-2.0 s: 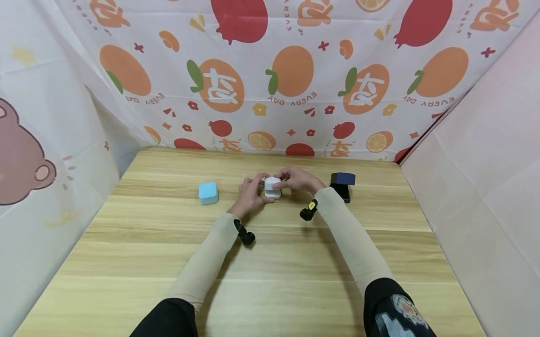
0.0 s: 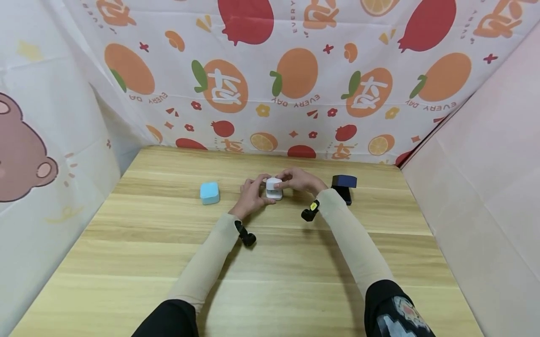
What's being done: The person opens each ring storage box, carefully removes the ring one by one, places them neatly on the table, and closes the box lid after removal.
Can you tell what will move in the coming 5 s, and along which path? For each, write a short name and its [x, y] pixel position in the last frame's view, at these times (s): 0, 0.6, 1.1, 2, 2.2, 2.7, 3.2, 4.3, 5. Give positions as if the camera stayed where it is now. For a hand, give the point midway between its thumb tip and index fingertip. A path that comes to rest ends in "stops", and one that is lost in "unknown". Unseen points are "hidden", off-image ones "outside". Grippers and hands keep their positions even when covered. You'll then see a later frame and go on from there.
right hand: [260, 184] [260, 183] [260, 182] [260, 180] [260, 180] [260, 178] [260, 177] [262, 174] [268, 166]

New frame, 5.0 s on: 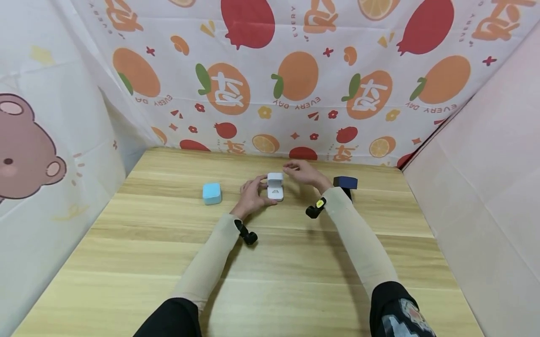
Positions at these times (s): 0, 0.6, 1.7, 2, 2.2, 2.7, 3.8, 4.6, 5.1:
right hand: [269, 167] [268, 167] [267, 184] [266, 187] [265, 189] [264, 192] stops

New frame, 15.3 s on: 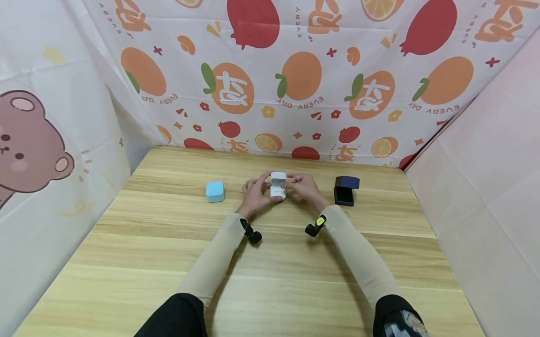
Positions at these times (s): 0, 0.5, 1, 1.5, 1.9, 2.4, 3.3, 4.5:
small silver ring: [282, 184] [282, 187] [281, 191] [281, 194] [282, 195] [282, 198] [282, 203] [282, 204]
right hand: [271, 187] [270, 188] [270, 191] [269, 193] [269, 196] [270, 197] [270, 202] [270, 204]

